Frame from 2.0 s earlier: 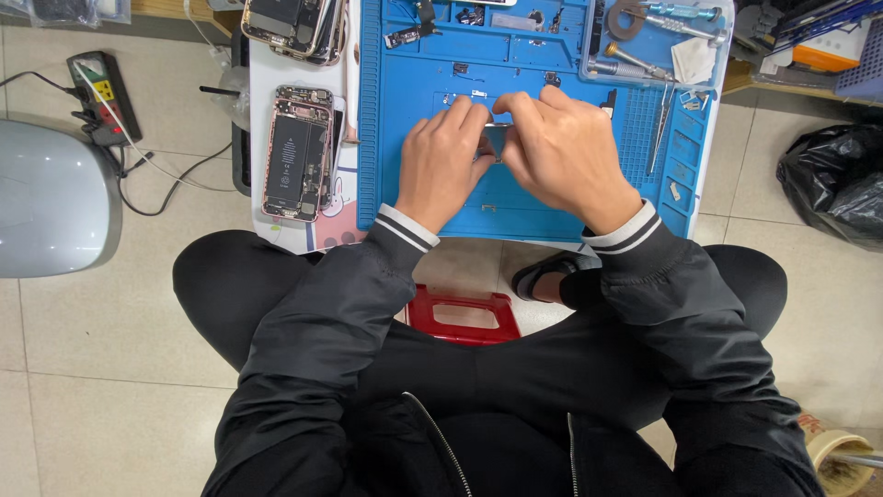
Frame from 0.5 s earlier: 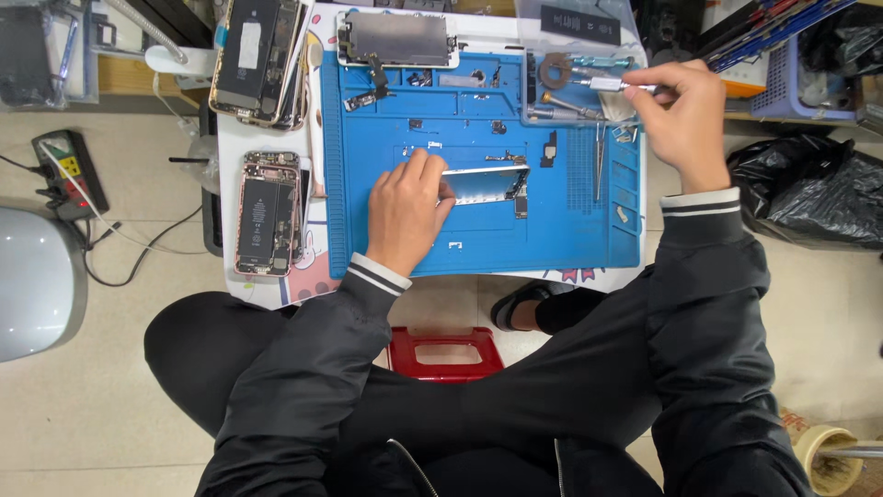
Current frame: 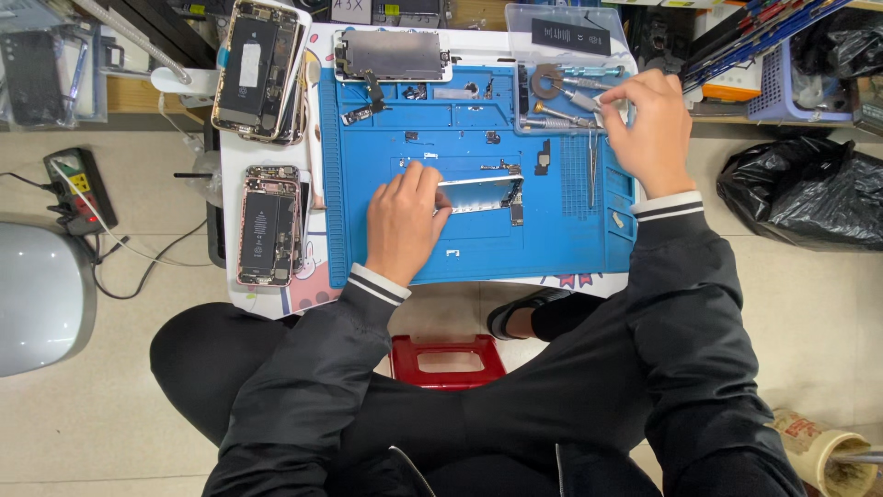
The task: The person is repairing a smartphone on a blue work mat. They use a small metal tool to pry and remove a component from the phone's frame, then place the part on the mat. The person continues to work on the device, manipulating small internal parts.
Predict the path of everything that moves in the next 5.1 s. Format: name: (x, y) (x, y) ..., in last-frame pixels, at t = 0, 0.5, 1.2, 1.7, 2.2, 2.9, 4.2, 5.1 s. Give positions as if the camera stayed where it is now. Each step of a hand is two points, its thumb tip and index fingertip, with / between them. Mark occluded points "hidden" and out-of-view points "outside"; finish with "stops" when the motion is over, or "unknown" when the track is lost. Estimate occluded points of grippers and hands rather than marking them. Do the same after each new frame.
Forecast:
metal tweezers: (592, 168) (558, 185) (505, 210) (493, 211) (497, 207) (498, 206) (492, 215) (507, 209)
left hand: (437, 200)/(435, 198) (442, 209)/(436, 193) (445, 209)/(438, 196) (445, 210)/(438, 196) (445, 209)/(439, 192) (445, 211)/(437, 195) (450, 213)/(438, 191) (456, 220)/(436, 187)
right hand: (607, 105)/(605, 104) (598, 146)/(589, 140) (482, 209)/(483, 208) (474, 208)/(474, 210) (476, 206)/(477, 208) (476, 206)/(477, 206) (475, 215)/(473, 217) (488, 213)/(487, 213)

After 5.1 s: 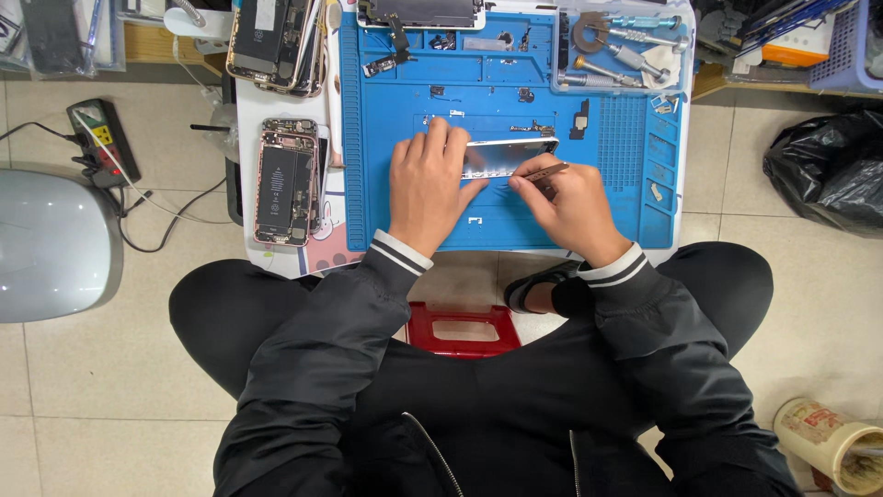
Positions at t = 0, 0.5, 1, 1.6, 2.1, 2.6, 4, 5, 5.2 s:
metal tweezers: (537, 174) (522, 178) (520, 180) (522, 181) (532, 182) (531, 186) (535, 184) (545, 31) (537, 38)
right hand: (516, 177)/(515, 178) (504, 179)/(503, 178) (501, 181)/(500, 179) (504, 180)/(503, 181) (514, 186)/(514, 187) (513, 190)/(513, 189) (515, 187)/(513, 189) (519, 39)/(513, 47) (510, 45)/(509, 56)

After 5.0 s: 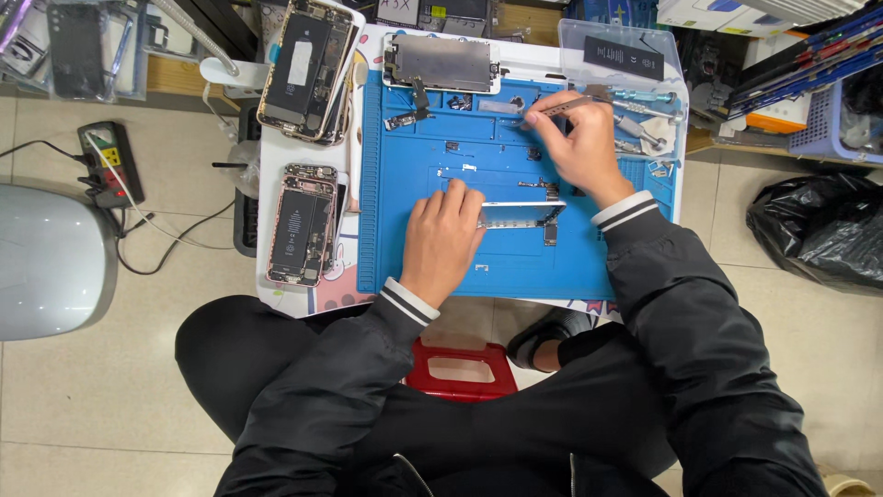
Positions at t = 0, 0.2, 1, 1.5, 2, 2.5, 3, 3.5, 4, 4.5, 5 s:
opened phone with white-edged screen: (513, 214) (513, 214) (513, 215) (512, 213) (514, 214) (513, 217) (511, 214) (501, 215) (488, 212) stops
silver precision screwdriver: (632, 127) (632, 127) (632, 127) (632, 127) (632, 127) (636, 131) (641, 125) (533, 227) (507, 221) stops
metal tweezers: (556, 109) (548, 114) (545, 116) (627, 151) (638, 170) (634, 197) stops
left hand: (479, 229)/(475, 210) (480, 226)/(474, 210) (479, 225)/(476, 207) (479, 229)/(476, 212) (479, 225)/(476, 218) (473, 216)/(476, 218) (465, 214)/(473, 213) (469, 225)/(477, 205) (463, 219)/(476, 202) stops
right hand: (530, 110)/(525, 116) (522, 115)/(520, 123) (518, 119)/(519, 125) (613, 128)/(605, 122) (611, 224)/(626, 184) (642, 135)/(651, 117) (636, 127)/(645, 118) (519, 235)/(526, 225) (498, 219)/(501, 220) stops

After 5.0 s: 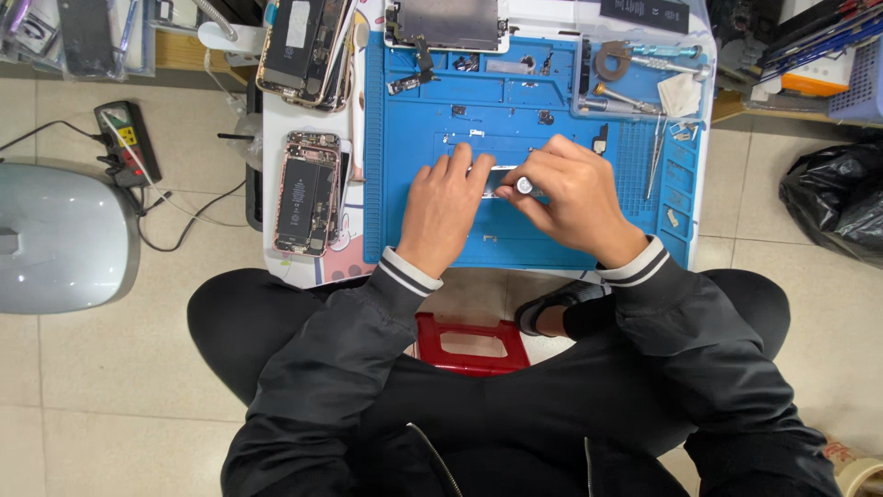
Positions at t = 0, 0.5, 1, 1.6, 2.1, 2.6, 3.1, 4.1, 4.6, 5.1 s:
left hand: (472, 183)/(484, 167) (472, 182)/(485, 171) (470, 190)/(486, 172) (480, 190)/(482, 162) (479, 191)/(482, 166) (477, 191)/(483, 164) (475, 183)/(482, 168) (478, 186)/(481, 168) (480, 188)/(482, 169) (487, 198)/(478, 167)
right hand: (505, 185)/(510, 186) (506, 186)/(507, 183) (489, 168)/(494, 171) (498, 158)/(488, 146) (501, 159)/(491, 143) (506, 153)/(496, 145) (507, 161)/(497, 149) (508, 162)/(496, 154) (497, 167)/(488, 149) (508, 164)/(493, 152)

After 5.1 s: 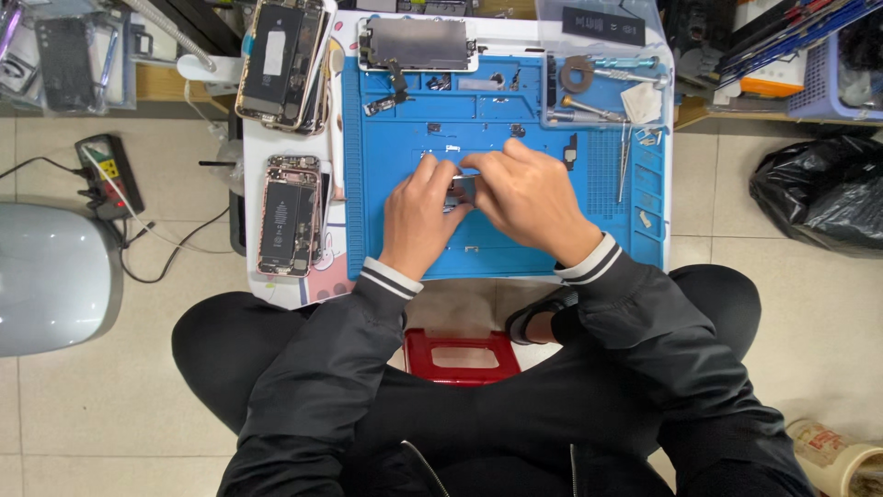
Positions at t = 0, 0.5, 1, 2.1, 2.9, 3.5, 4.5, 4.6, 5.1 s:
opened phone with white-edged screen: (465, 189) (458, 193) (457, 191) (493, 191) stops
silver precision screwdriver: hidden hidden hidden (561, 143) (625, 96) (617, 99) stops
metal tweezers: (624, 163) (624, 163) (624, 163) (624, 163) (624, 163) (629, 147) (539, 205) (523, 212) (528, 212)
right hand: (482, 177)/(468, 165) (476, 181)/(470, 166) (472, 179)/(474, 171) (580, 125)/(568, 124) (633, 109)/(633, 94) (619, 166)/(632, 135) (523, 210)/(527, 209) (511, 221)/(519, 222) (514, 223)/(515, 219)

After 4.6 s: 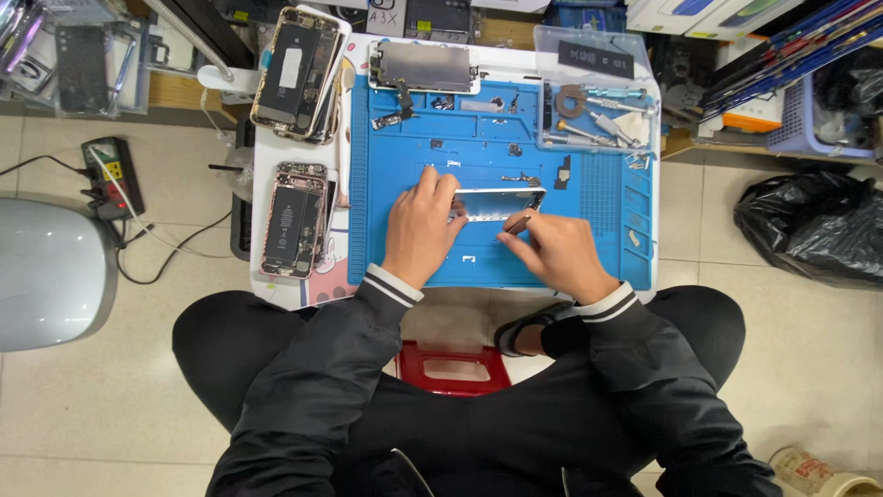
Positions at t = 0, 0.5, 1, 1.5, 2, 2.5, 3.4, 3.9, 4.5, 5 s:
metal tweezers: (517, 225) (521, 226) (505, 214) (506, 214) (506, 212) (505, 218) (517, 216) (533, 104) (522, 106) (526, 106)
right hand: (506, 233)/(513, 234) (509, 235)/(509, 231) (485, 215)/(487, 216) (485, 214)/(489, 216) (486, 213)/(490, 214) (485, 220)/(488, 220) (492, 219)/(494, 223) (511, 105)/(512, 116) (500, 111)/(502, 115) (505, 111)/(506, 113)

